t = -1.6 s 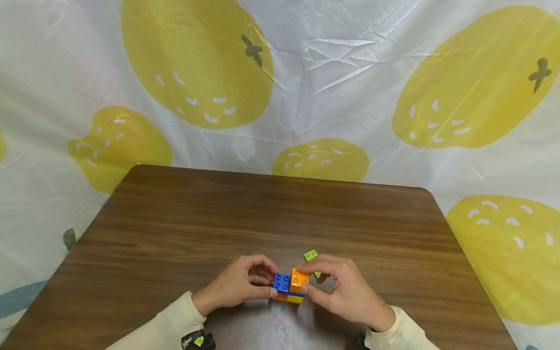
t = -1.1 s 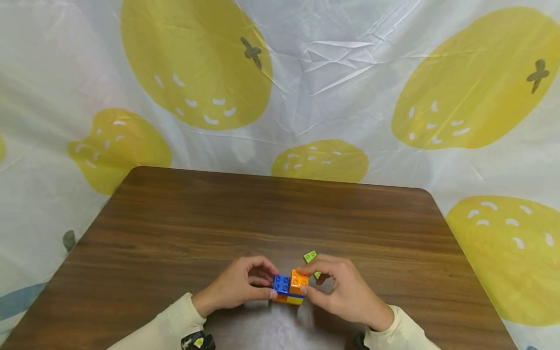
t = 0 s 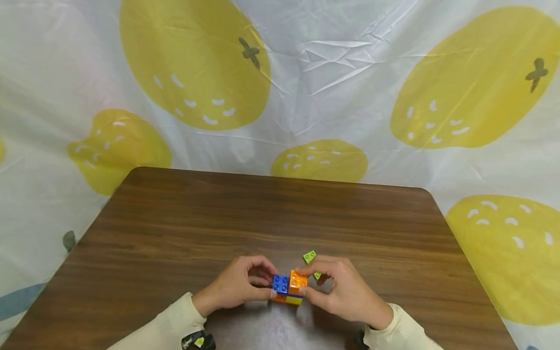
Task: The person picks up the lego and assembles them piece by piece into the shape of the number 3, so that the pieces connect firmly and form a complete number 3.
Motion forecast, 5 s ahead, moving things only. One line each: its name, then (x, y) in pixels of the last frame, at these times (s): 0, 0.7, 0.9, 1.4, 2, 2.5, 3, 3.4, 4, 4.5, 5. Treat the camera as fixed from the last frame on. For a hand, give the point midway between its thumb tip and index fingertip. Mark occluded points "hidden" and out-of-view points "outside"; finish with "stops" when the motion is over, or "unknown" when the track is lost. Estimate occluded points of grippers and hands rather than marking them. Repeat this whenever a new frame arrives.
right hand: (300, 276) (300, 274) (303, 271) (309, 263) (314, 257) (316, 257) (314, 260) (314, 262) (315, 263) (316, 264) (320, 262)

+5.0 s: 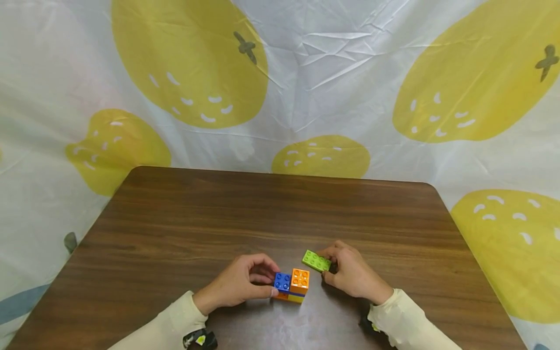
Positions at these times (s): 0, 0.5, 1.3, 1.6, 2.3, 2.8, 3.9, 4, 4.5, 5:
lime green flat lego plate: (316, 261) (315, 260) (313, 259) (314, 257) (313, 256) (311, 255) (303, 260) (301, 260) (295, 267) (293, 271)
right hand: (322, 260) (321, 259) (320, 257) (321, 256) (321, 256) (319, 255) (312, 260) (311, 260) (304, 265) (302, 269)

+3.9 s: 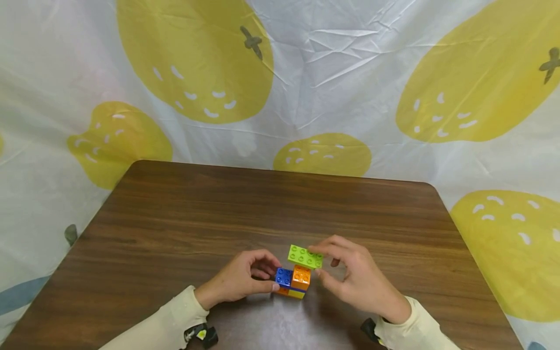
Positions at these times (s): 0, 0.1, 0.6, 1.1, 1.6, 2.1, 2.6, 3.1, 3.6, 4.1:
lime green flat lego plate: (305, 257) (303, 257) (297, 263) (295, 267) stops
right hand: (314, 256) (313, 257) (306, 262) (304, 265) stops

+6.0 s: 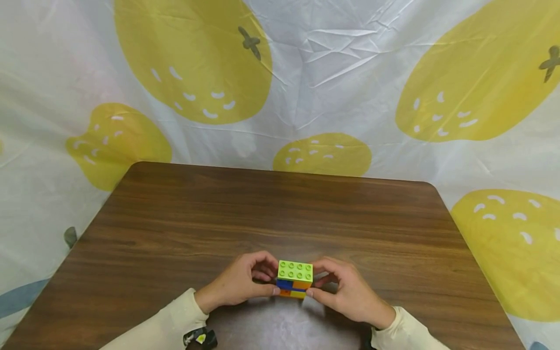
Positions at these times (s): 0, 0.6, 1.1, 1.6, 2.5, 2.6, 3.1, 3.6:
blue, orange and yellow lego assembly: (293, 289) (294, 284) (294, 280) (295, 272) (296, 260) (296, 258) (295, 251) (294, 248)
lime green flat lego plate: (295, 270) (296, 260) (297, 252) (295, 241) (295, 231) (295, 230) (294, 225) (293, 224)
left hand: (284, 274) (285, 267) (286, 259) (284, 251) (284, 243) (284, 242) (285, 237) (285, 234)
right hand: (306, 276) (308, 270) (309, 262) (310, 252) (308, 243) (308, 242) (307, 237) (307, 235)

